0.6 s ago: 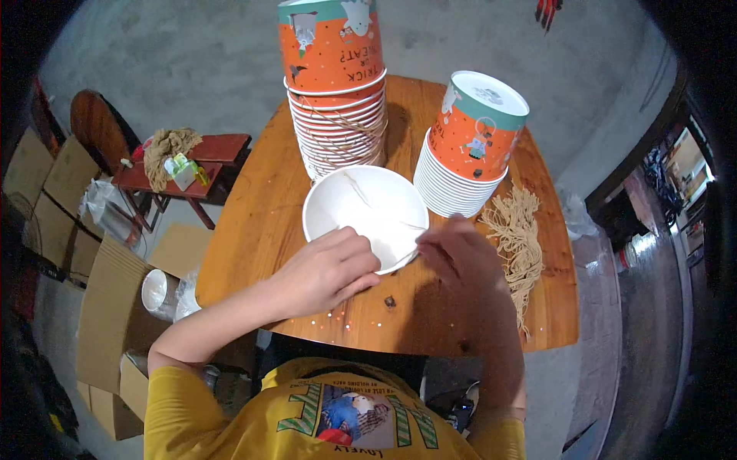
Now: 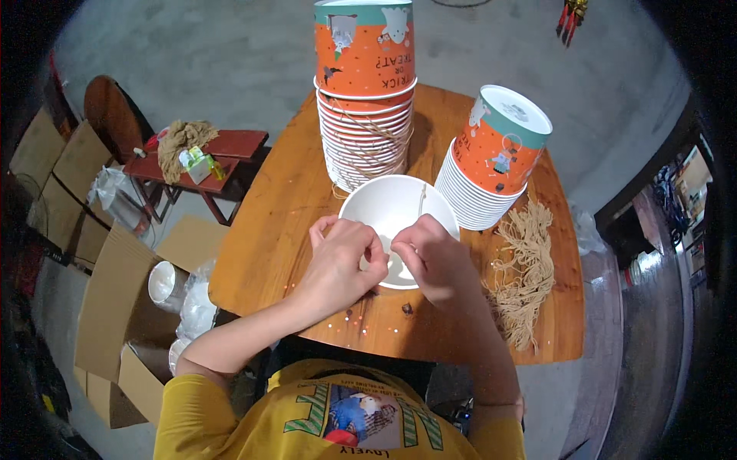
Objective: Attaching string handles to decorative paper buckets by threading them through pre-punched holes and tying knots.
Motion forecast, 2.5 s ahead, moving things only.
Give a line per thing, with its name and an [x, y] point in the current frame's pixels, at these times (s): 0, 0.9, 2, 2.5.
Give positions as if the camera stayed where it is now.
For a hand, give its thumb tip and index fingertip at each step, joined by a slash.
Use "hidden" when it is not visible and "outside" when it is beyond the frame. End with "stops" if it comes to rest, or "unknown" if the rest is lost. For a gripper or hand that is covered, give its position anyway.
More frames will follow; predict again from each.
orange trick-or-treat paper bucket: [398, 228] [388, 228] [366, 37] [366, 37]
twine string handle: [419, 209] [404, 233] [384, 106] [374, 101]
left hand: [382, 258]/[372, 256] [352, 271]/[360, 262] [238, 220]/[245, 213] [396, 245]/[405, 225]
right hand: [397, 249]/[399, 244] [428, 227]/[434, 225] [411, 89]/[405, 97] [522, 122]/[526, 118]

